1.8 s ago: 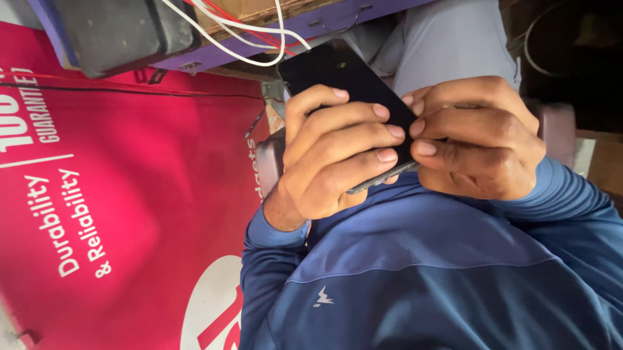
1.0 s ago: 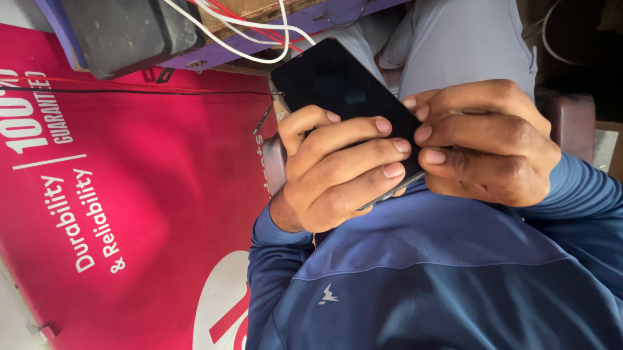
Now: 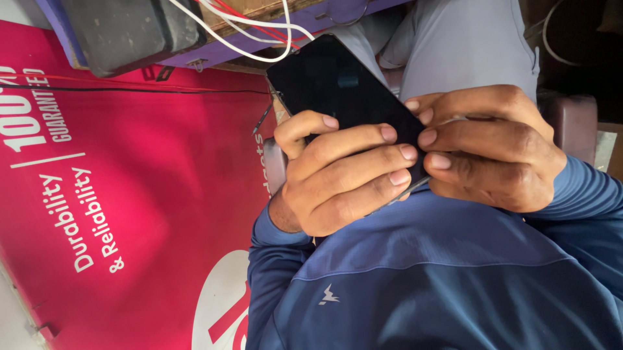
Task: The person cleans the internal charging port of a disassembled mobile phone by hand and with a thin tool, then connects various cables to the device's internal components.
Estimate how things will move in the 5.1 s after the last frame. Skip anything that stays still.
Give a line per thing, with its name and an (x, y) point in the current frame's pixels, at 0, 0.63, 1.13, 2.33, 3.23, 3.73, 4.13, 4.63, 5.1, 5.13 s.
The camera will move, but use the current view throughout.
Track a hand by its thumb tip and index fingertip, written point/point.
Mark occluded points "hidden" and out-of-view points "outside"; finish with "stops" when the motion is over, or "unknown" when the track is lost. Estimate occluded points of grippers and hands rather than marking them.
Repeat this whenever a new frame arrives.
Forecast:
black smartphone with back cover removed: (349, 109) (352, 116) (308, 95) (328, 92) (333, 112) (323, 103) stops
thin metal blade tool: hidden hidden hidden hidden (535, 186) (539, 181) (540, 182) (537, 175) stops
left hand: (407, 179)/(399, 176) (403, 151)/(385, 132) (316, 94)/(302, 84) (340, 86)/(326, 72) (389, 131)/(366, 120) (381, 145)/(372, 136) (388, 145)/(379, 138) (389, 151)/(380, 146) (394, 155)/(383, 147) (394, 155)/(383, 146)
right hand: (401, 143)/(432, 146) (389, 125)/(413, 123) unknown

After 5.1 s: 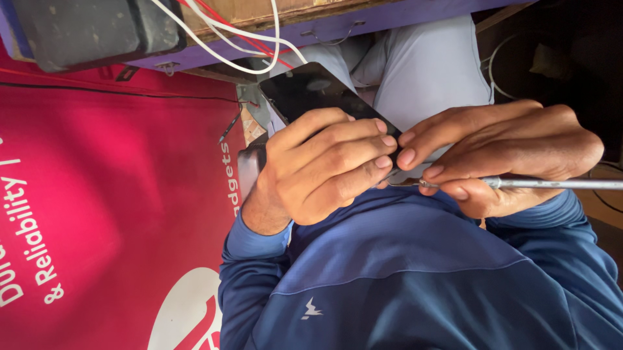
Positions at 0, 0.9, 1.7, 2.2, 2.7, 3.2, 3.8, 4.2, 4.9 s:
black smartphone with back cover removed: (329, 110) (343, 118) (347, 124) (349, 126) (347, 121) (349, 125) (351, 131) (357, 132) (358, 132)
thin metal blade tool: (516, 183) (519, 180) (524, 198) (527, 194) (527, 193) (523, 194) (521, 188) (525, 194) (527, 197)
left hand: (390, 163)/(385, 155) (394, 171)/(391, 160) (398, 163)/(392, 156) (406, 179)/(395, 167) (397, 176)/(395, 166) (404, 169)/(394, 159) (403, 164)/(396, 158) (402, 164)/(397, 159) (406, 168)/(397, 158)
right hand: (444, 180)/(445, 171) (450, 180)/(445, 170) (435, 195)/(436, 175) (461, 197)/(453, 187) (461, 195)/(450, 185) (447, 190)/(443, 175) (456, 184)/(448, 172) (450, 191)/(446, 174) (449, 189)/(446, 174)

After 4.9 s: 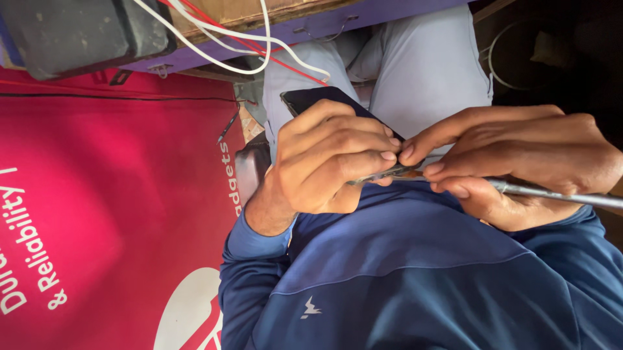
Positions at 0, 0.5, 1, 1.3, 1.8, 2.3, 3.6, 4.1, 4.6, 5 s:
black smartphone with back cover removed: (346, 128) (346, 129) (345, 124) (343, 122) (346, 125) (348, 133) (347, 116) (337, 136) (290, 153) (299, 150)
thin metal blade tool: (516, 189) (511, 199) (517, 195) (516, 195) (518, 192) (546, 233) (527, 204) hidden hidden hidden
white charging cable with orange tip: (248, 36) (248, 36) (248, 36) (248, 36) (248, 36) (248, 36) (248, 36) (248, 36) (248, 36) (274, 39)
left hand: (395, 163)/(384, 153) (398, 163)/(384, 152) (400, 174)/(385, 161) (402, 177)/(386, 164) (400, 169)/(389, 160) (397, 168)/(386, 152) (399, 177)/(384, 162) (343, 134)/(335, 121) (290, 148)/(285, 139) (300, 143)/(294, 136)
right hand: (438, 183)/(435, 168) (435, 194)/(437, 178) (461, 195)/(457, 188) (451, 203)/(447, 188) (446, 188)/(444, 176) (425, 198)/(439, 189) (471, 201)/(470, 191) unknown

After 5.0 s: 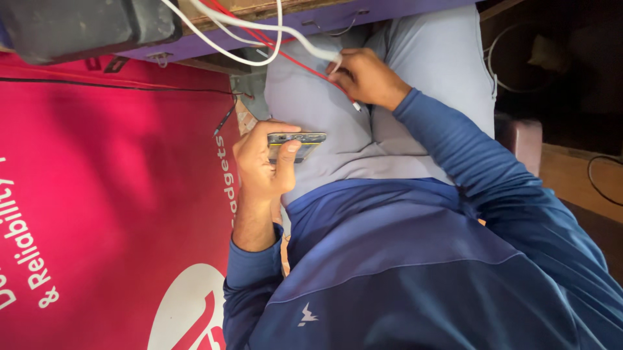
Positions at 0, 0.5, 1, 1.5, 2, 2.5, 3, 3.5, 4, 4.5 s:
black smartphone with back cover removed: (296, 144) (327, 152) (335, 171) (339, 161) (340, 160) (346, 157) (346, 156) (347, 162) (360, 166) (356, 164)
white charging cable with orange tip: (273, 27) (409, 48) (475, 85) (462, 93) (453, 103) (440, 95) (433, 98) (454, 95) (488, 86) (430, 54)
left hand: (297, 137)/(291, 129) (334, 149)/(326, 143) (353, 171)/(337, 160) (353, 158)/(336, 155) (351, 155)/(339, 152) (346, 155)/(346, 149) (348, 152)/(346, 149) (358, 155)/(348, 151) (374, 170)/(356, 151) (370, 163)/(352, 152)
right hand: (320, 76)/(318, 62) (376, 137)/(365, 123) (376, 171)/(373, 158) (373, 151)/(370, 153) (373, 144)/(370, 151) (372, 143)/(370, 144) (374, 142)/(372, 146) (375, 160)/(374, 154) (396, 157)/(396, 143) (444, 113)/(430, 115)

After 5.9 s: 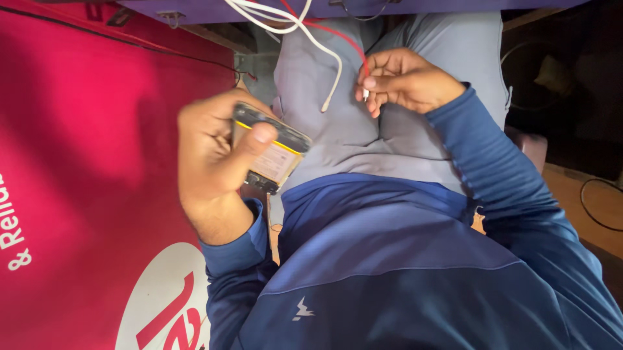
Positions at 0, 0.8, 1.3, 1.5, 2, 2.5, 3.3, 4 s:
black smartphone with back cover removed: (270, 149) (304, 154) (314, 150) (323, 153) (358, 145) (368, 156) (353, 158) (357, 157)
red charging cable: (346, 41) (324, 61) stops
bunch of red and white cables: hidden hidden (331, 27) (334, 58) (407, 23) (433, 18) (452, 26) (417, 46)
left hand: (271, 129)/(271, 130) (314, 131)/(313, 125) (329, 136)/(324, 130) (337, 144)/(332, 136) (378, 141)/(367, 127) (379, 157)/(375, 142) (378, 149)/(365, 137) (377, 147)/(365, 135)
right hand: (368, 84)/(364, 85) (361, 54)/(366, 16) (362, 45)/(359, 36) (368, 87)/(365, 91) (440, 99)/(410, 99) (421, 137)/(409, 127) (405, 138)/(406, 121) (405, 130)/(400, 128)

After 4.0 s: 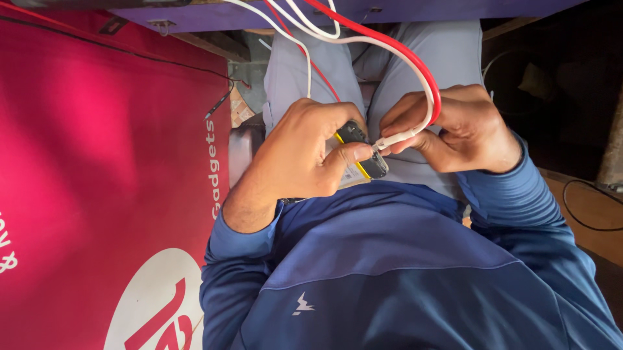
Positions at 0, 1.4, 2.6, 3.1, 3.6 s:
black smartphone with back cover removed: (349, 160) (350, 143) (369, 127) (333, 139) (511, 9)
bunch of red and white cables: (404, 53) (429, 13) (377, 59) outside outside
left hand: (368, 150)/(356, 139) (359, 141)/(349, 135) (384, 126)/(374, 117) (345, 93)/(338, 88) unknown
right hand: (395, 134)/(390, 132) (411, 90)/(408, 89) (394, 115)/(395, 111) (373, 134)/(382, 119) outside

